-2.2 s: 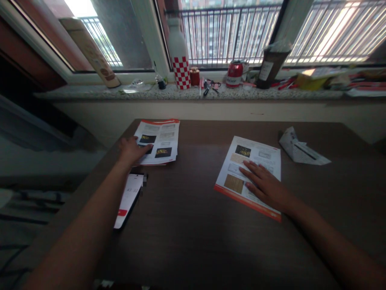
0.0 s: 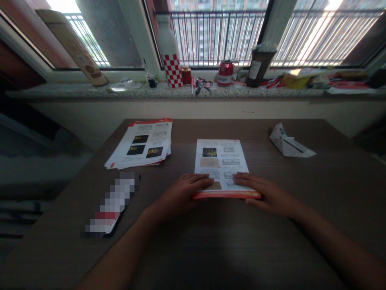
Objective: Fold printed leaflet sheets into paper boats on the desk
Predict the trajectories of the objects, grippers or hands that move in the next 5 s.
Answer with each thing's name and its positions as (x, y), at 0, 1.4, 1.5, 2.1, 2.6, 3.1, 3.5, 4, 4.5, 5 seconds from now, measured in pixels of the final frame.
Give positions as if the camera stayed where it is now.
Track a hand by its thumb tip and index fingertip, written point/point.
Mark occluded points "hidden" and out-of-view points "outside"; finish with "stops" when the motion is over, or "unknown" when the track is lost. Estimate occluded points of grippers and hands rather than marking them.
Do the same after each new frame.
printed leaflet sheet with orange border: (223, 168) (224, 160) (223, 162) (223, 176) (224, 172) (219, 169) (220, 170) (221, 169) (225, 177) (229, 171)
left hand: (203, 201)/(215, 183) (198, 173)/(198, 169) (197, 171)/(197, 168) (198, 169)/(195, 159) (213, 206)/(220, 183) (210, 208)/(217, 182) (211, 212)/(216, 186) (202, 189)/(208, 187) (204, 185)/(209, 182) (205, 183)/(210, 176)
right hand: (246, 202)/(235, 182) (253, 182)/(243, 173) (252, 183)/(243, 176) (250, 175)/(246, 181) (250, 172)/(256, 177) (249, 207)/(237, 180) (250, 192)/(239, 185) (251, 189)/(244, 183) (250, 184)/(241, 179) (249, 176)/(246, 173)

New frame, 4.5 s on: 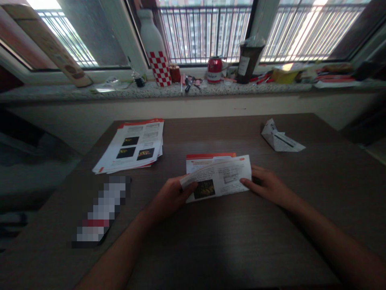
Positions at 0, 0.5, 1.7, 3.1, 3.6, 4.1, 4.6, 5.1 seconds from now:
printed leaflet sheet with orange border: (217, 176) (222, 169) (218, 176) (218, 185) stops
left hand: (196, 185)/(202, 181) (198, 182)/(203, 176) (201, 180)/(204, 167) (195, 175)/(196, 167) stops
right hand: (242, 181)/(234, 177) (241, 173)/(239, 170) (238, 179)/(230, 172) (233, 176)/(227, 167) (233, 174)/(230, 166) (233, 173)/(233, 166) stops

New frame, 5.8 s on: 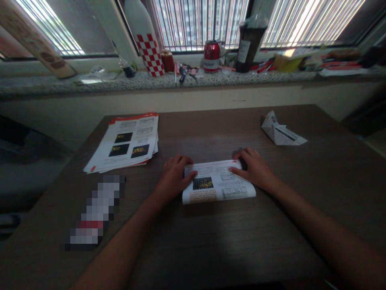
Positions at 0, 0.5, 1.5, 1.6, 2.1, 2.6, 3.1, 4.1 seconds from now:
left hand: (193, 171)/(192, 166) (194, 172)/(192, 167) (193, 172)/(192, 166) (193, 172)/(192, 166) (193, 172)/(192, 166) (193, 172)/(192, 166) (194, 171)/(195, 165) (212, 188)/(215, 172)

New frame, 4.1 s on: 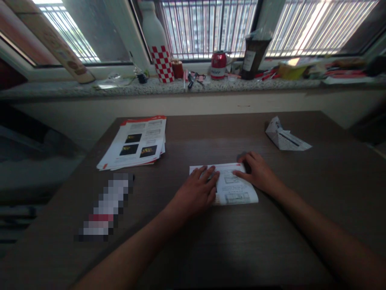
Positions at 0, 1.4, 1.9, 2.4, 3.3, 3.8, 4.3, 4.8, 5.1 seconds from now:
printed leaflet sheet with orange border: (222, 184) (219, 185) (218, 185) (218, 185) (214, 180) stops
left hand: (215, 189)/(219, 174) (215, 191)/(220, 173) (219, 194)/(221, 173) (212, 197)/(212, 172) (213, 210)/(207, 182) (220, 203)/(229, 187) stops
right hand: (235, 171)/(238, 164) (220, 190)/(217, 166) (218, 199)/(220, 168) (217, 201)/(220, 167) (225, 176)/(221, 166) (229, 183)/(223, 174) (231, 170)/(230, 172) (226, 150)/(226, 152) (228, 153)/(228, 154)

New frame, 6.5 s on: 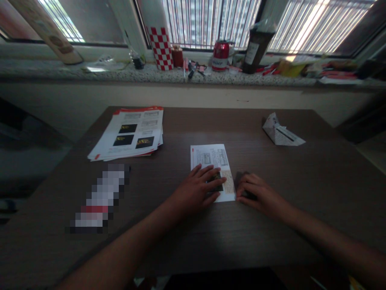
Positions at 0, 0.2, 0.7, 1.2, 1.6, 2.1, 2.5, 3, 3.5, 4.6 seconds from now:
printed leaflet sheet with orange border: (212, 172) (212, 172) (212, 171) (213, 172) (213, 172) (213, 171) (212, 171) (212, 172) (213, 172) (212, 163)
left hand: (218, 195)/(227, 181) (218, 195)/(227, 181) (218, 196)/(227, 181) (219, 196)/(227, 182) (219, 195)/(227, 181) (218, 195)/(227, 181) (217, 194)/(226, 181) (217, 194)/(224, 180) (209, 211)/(219, 178) (200, 180)/(204, 174)
right hand: (239, 199)/(239, 200) (239, 188)/(240, 190) (229, 161)/(230, 162) (225, 143)/(226, 144) (225, 144)/(226, 145) (232, 173)/(233, 174) (239, 197)/(238, 199) (236, 204)/(228, 179) (237, 197)/(228, 183) (231, 171)/(228, 172)

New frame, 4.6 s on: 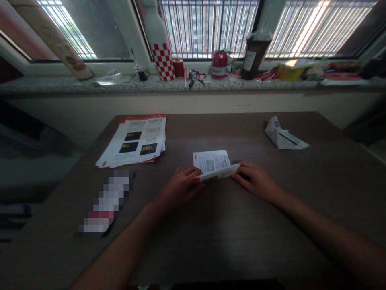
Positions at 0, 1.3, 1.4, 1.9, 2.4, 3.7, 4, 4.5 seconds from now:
printed leaflet sheet with orange border: (214, 168) (217, 178) stops
left hand: (202, 185)/(205, 179) (210, 176)/(208, 174) (210, 176)/(208, 170) (210, 177)/(208, 167) (208, 176)/(207, 166) (201, 168)/(201, 166) stops
right hand: (233, 176)/(230, 177) (232, 176)/(230, 176) (232, 176)/(232, 176) (229, 168)/(230, 164) (228, 167)/(230, 164) stops

